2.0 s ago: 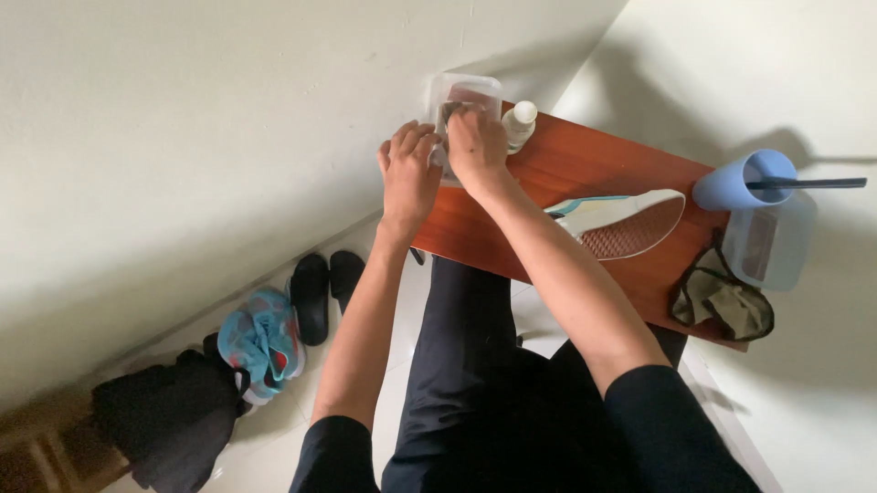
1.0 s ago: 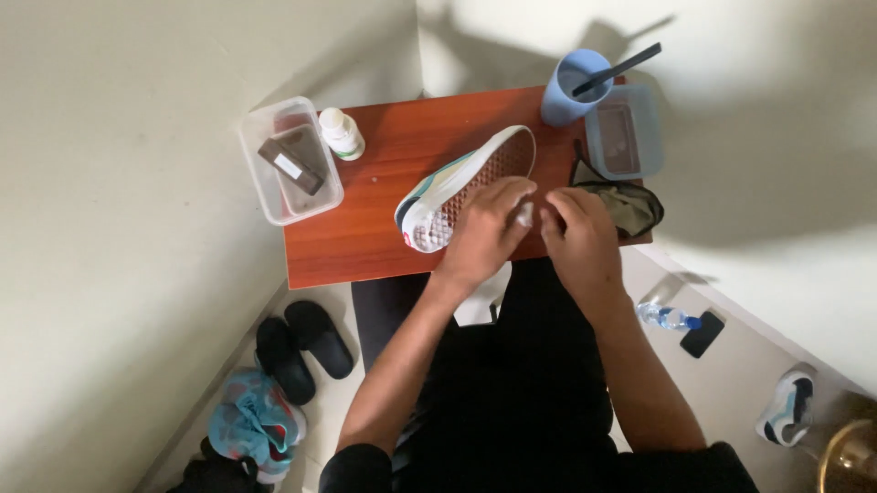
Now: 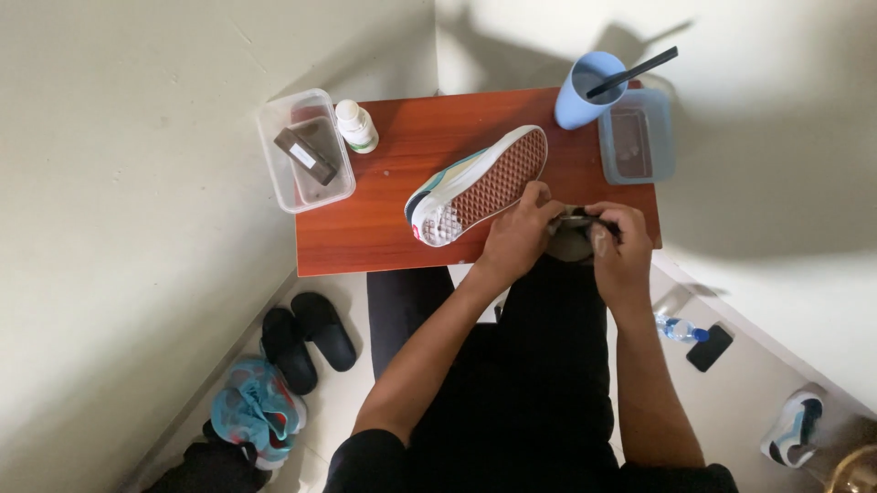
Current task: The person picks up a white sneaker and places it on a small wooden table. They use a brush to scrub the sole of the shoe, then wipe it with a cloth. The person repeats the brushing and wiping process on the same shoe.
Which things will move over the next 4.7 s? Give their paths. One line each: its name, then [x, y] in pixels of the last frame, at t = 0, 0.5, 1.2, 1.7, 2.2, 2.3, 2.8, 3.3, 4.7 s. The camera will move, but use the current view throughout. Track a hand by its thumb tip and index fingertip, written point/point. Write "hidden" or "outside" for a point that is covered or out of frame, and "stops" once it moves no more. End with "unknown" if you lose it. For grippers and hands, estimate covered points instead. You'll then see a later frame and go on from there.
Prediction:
olive cloth with black trim: [575, 233] [560, 227] [513, 212] [508, 222] [501, 229] [503, 229] [494, 230] [504, 239] [513, 226]
left hand: [544, 223]/[559, 213] [547, 199]/[559, 182] [423, 265]/[413, 204] [425, 254]/[423, 204] [425, 253]/[423, 204] [426, 253]/[423, 203] [426, 250]/[421, 205] [427, 253]/[420, 203] [506, 227]/[499, 208]
right hand: [594, 222]/[596, 221] [559, 214]/[561, 187] [512, 198]/[510, 185] [445, 227]/[441, 209] [429, 245]/[419, 232] [432, 245]/[422, 233] [428, 257]/[421, 249] [516, 216]/[517, 210] [504, 215]/[506, 199]

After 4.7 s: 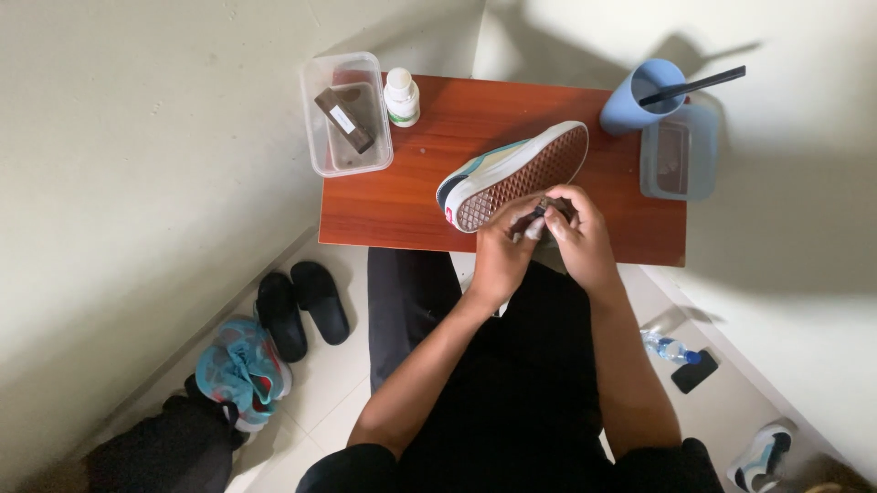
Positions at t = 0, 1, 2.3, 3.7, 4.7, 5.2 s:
olive cloth with black trim: [544, 222] [546, 222] [537, 225] [554, 215] [593, 206] [566, 224]
left hand: [549, 220]/[546, 200] [467, 240]/[461, 193] [469, 239]/[458, 195] [489, 237]/[481, 195] [558, 231]/[556, 217] [467, 236]/[472, 193]
right hand: [544, 208]/[548, 193] [487, 204]/[490, 191] [472, 224]/[474, 228] [609, 197]/[629, 198] [549, 233]/[558, 225] [495, 205]/[499, 192]

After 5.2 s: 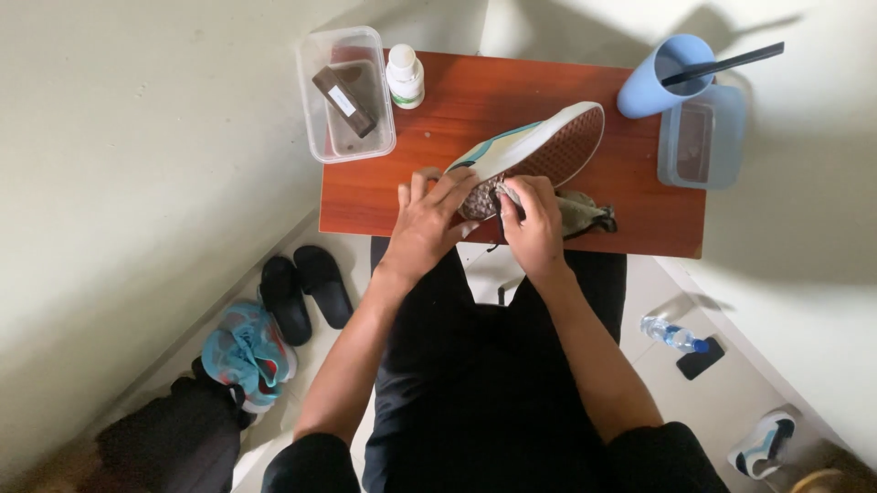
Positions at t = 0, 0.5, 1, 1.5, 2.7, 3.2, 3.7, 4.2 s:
olive cloth with black trim: [575, 214] [575, 217] [562, 219] [555, 220] [569, 209] [609, 219] [662, 222] [660, 219]
left hand: [471, 227]/[477, 182] [463, 228]/[473, 181] [462, 230]/[472, 180] [463, 231]/[474, 182] [541, 241]/[564, 213] [589, 236]/[626, 220] [649, 237]/[683, 215] [599, 194]/[607, 156]
right hand: [500, 194]/[505, 180] [502, 207]/[504, 188] [496, 197]/[491, 188] [491, 203]/[482, 193] [579, 207]/[585, 199] [605, 246]/[616, 230] [663, 243]/[686, 232] [631, 204]/[643, 197]

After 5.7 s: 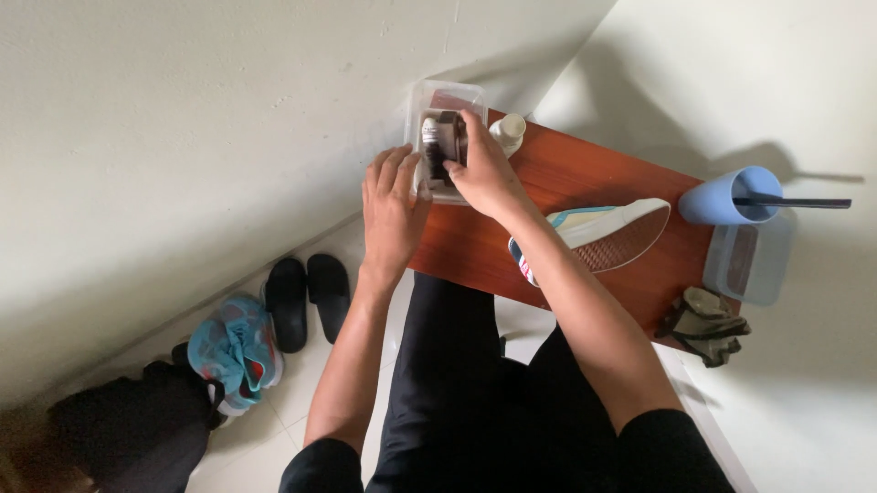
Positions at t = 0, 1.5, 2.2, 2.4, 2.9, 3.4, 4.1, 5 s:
white sneaker with brown sole: [596, 237] [596, 237] [596, 237] [575, 251] [595, 233] [593, 233] stops
brown scrub brush: [443, 145] [480, 155] [562, 168] [629, 214] [589, 269] [577, 272] [573, 275] [592, 280]
left hand: [421, 184]/[419, 156] [483, 210]/[454, 154] [553, 268]/[540, 214] [568, 287]/[563, 242] [543, 283]/[548, 254] [539, 279]/[545, 249] [536, 280]/[545, 250] [532, 285]/[543, 254]
right hand: [448, 162]/[460, 112] [476, 179]/[491, 133] [558, 183]/[582, 147] [623, 227]/[646, 188] [580, 283]/[608, 252] [566, 288]/[598, 259] [562, 292]/[595, 265] [581, 292]/[612, 269]

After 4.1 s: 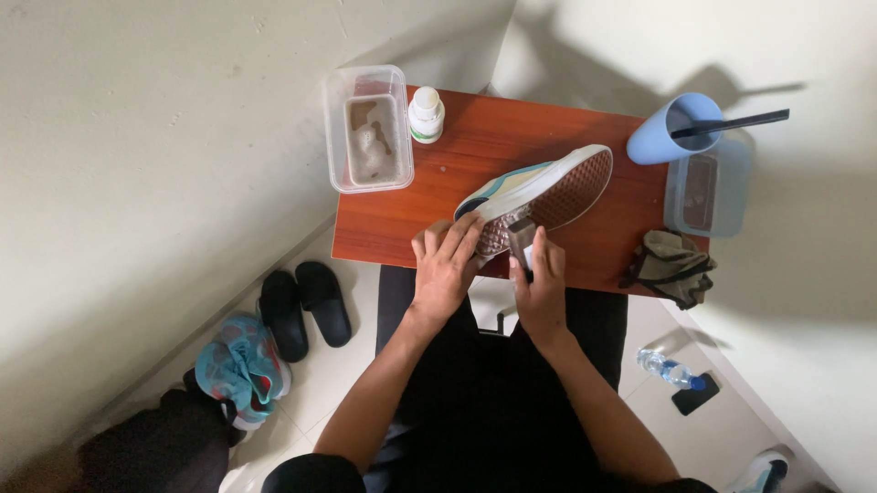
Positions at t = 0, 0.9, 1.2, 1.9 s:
brown scrub brush: [522, 241] [542, 243] [538, 239] [534, 228]
right hand: [514, 260]/[541, 227] [530, 257]/[560, 228] [527, 254]/[558, 222] [526, 240]/[554, 206]

